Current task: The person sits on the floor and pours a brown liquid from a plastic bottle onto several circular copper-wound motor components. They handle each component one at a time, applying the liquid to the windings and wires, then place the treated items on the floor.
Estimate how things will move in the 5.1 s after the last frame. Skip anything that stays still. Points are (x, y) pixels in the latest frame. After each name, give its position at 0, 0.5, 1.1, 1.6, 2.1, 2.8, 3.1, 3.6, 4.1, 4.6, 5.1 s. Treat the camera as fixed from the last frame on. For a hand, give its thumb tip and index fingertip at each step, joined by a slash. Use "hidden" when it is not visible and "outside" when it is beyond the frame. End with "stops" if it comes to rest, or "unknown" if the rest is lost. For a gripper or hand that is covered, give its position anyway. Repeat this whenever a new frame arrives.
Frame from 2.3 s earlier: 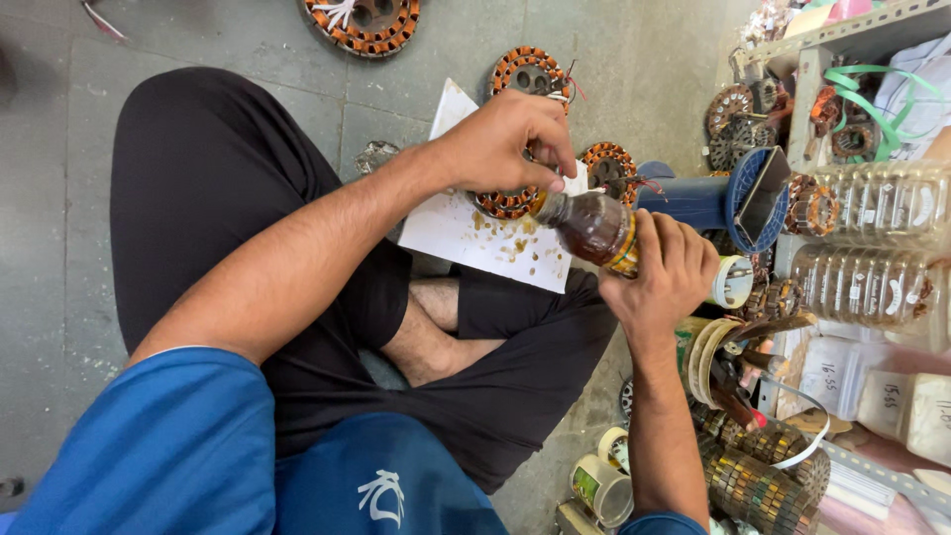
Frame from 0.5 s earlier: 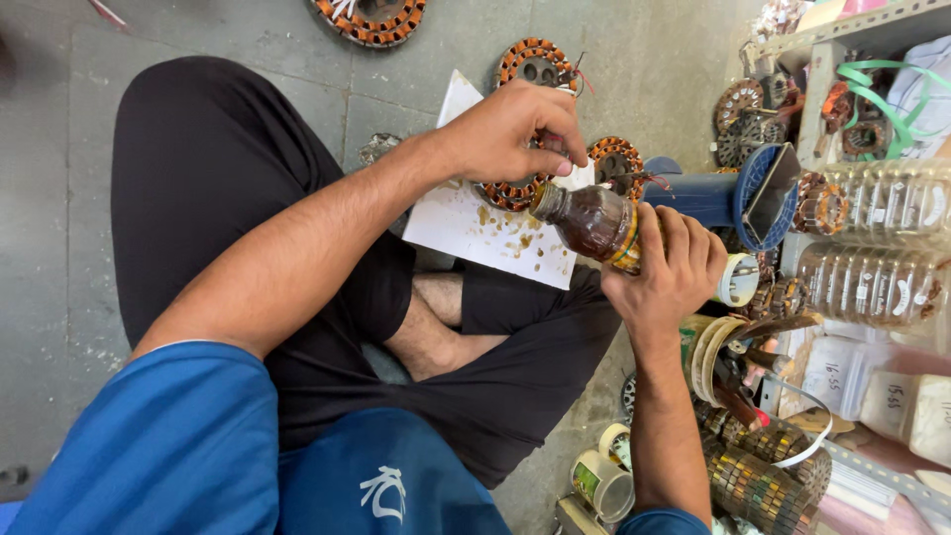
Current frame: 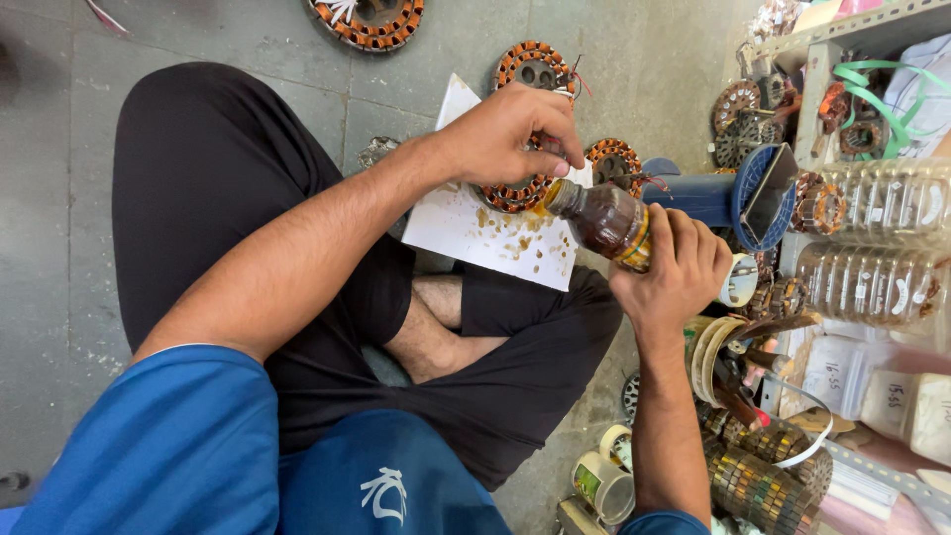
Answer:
plastic bottle of brown liquid: (612, 224) (609, 225) (608, 227) (607, 224) (610, 224) (606, 224) (609, 219) (604, 227) (611, 223) (621, 219) (632, 218)
right hand: (625, 250)/(649, 205) (622, 250)/(647, 205) (632, 247)/(655, 203) (633, 243)/(655, 201) (633, 245)/(656, 203) (632, 244)/(654, 199) (634, 245)/(655, 199) (633, 249)/(654, 204) (633, 247)/(656, 203) (637, 247)/(658, 200) (619, 242)/(668, 209)

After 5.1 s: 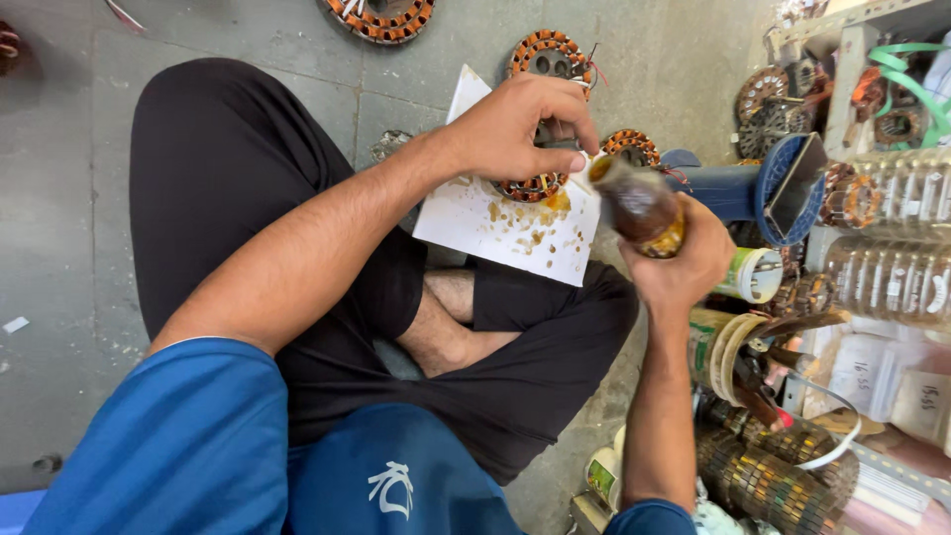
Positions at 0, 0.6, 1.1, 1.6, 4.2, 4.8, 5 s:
plastic bottle of brown liquid: (645, 211) (699, 251) (680, 242) (670, 243) (613, 255) (632, 244) (639, 246)
copper-wound stator with shaft: (529, 160) (564, 160) (562, 176) (521, 161) hidden hidden hidden
left hand: (576, 166)/(587, 150) (589, 115)/(590, 98) (580, 81)/(574, 82) (519, 67)/(516, 57) outside outside unknown
right hand: (631, 236)/(682, 201) (656, 235)/(720, 244) (642, 233)/(700, 240) (636, 237)/(685, 234) (598, 241)/(612, 225) (608, 240)/(638, 221) (607, 242)/(645, 224)

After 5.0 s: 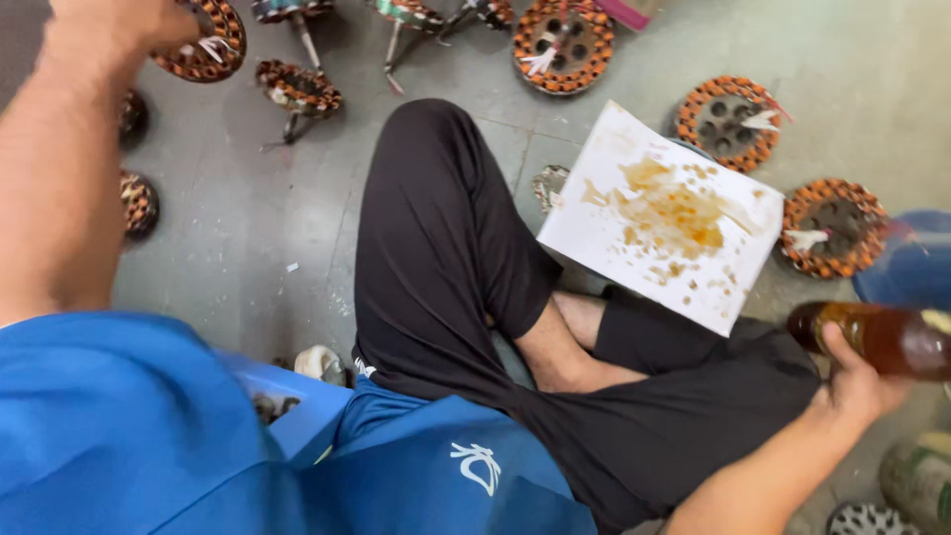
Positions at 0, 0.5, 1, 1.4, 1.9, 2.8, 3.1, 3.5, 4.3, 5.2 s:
plastic bottle of brown liquid: (880, 340) outside (854, 329) (834, 314) (836, 312) (857, 298) (862, 307) (847, 312) (848, 311) (833, 308)
copper-wound stator with shaft: (274, 81) (707, 137) (733, 233) (721, 245) (712, 246) (709, 245) stops
right hand: (826, 325)/(894, 314) (928, 372)/outside (841, 362)/(902, 307) (834, 350)/(879, 299) (832, 349)/(877, 295) (844, 338)/(896, 278) (853, 342)/(905, 285) (840, 356)/(895, 297) (847, 344)/(904, 289) (843, 348)/(891, 291)

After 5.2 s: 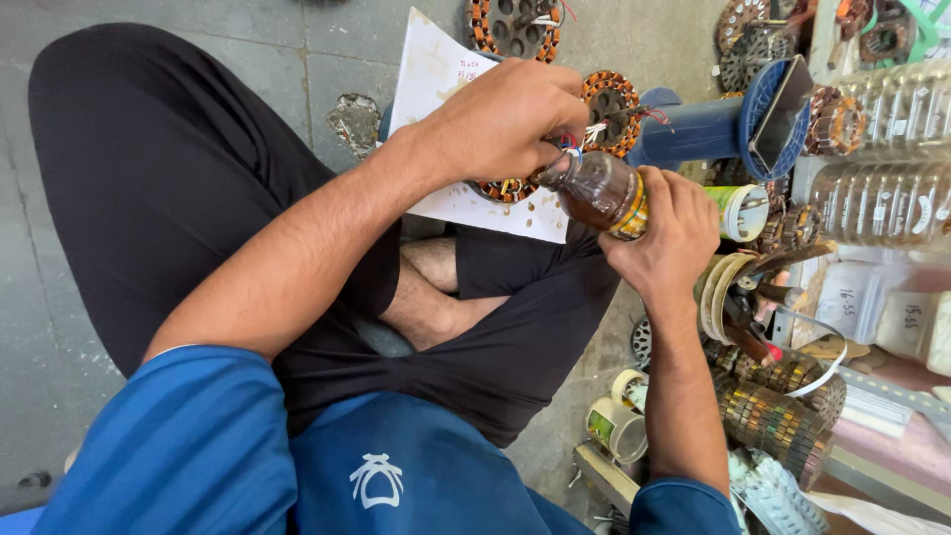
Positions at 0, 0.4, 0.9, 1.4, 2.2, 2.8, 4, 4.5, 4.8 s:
left hand: (561, 167)/(561, 137) (555, 163)/(566, 143) (554, 160)/(572, 150) (560, 167)/(568, 148) (558, 162)/(569, 149) (555, 159)/(572, 150) (555, 159)/(564, 147) (548, 154)/(561, 146) (548, 150)/(565, 143)
right hand: (617, 226)/(644, 172) (620, 224)/(650, 168) (617, 223)/(648, 167) (615, 216)/(652, 166) (615, 221)/(646, 166) (611, 212)/(646, 161) (615, 207)/(648, 158) (617, 211)/(649, 160) (624, 204)/(651, 158)

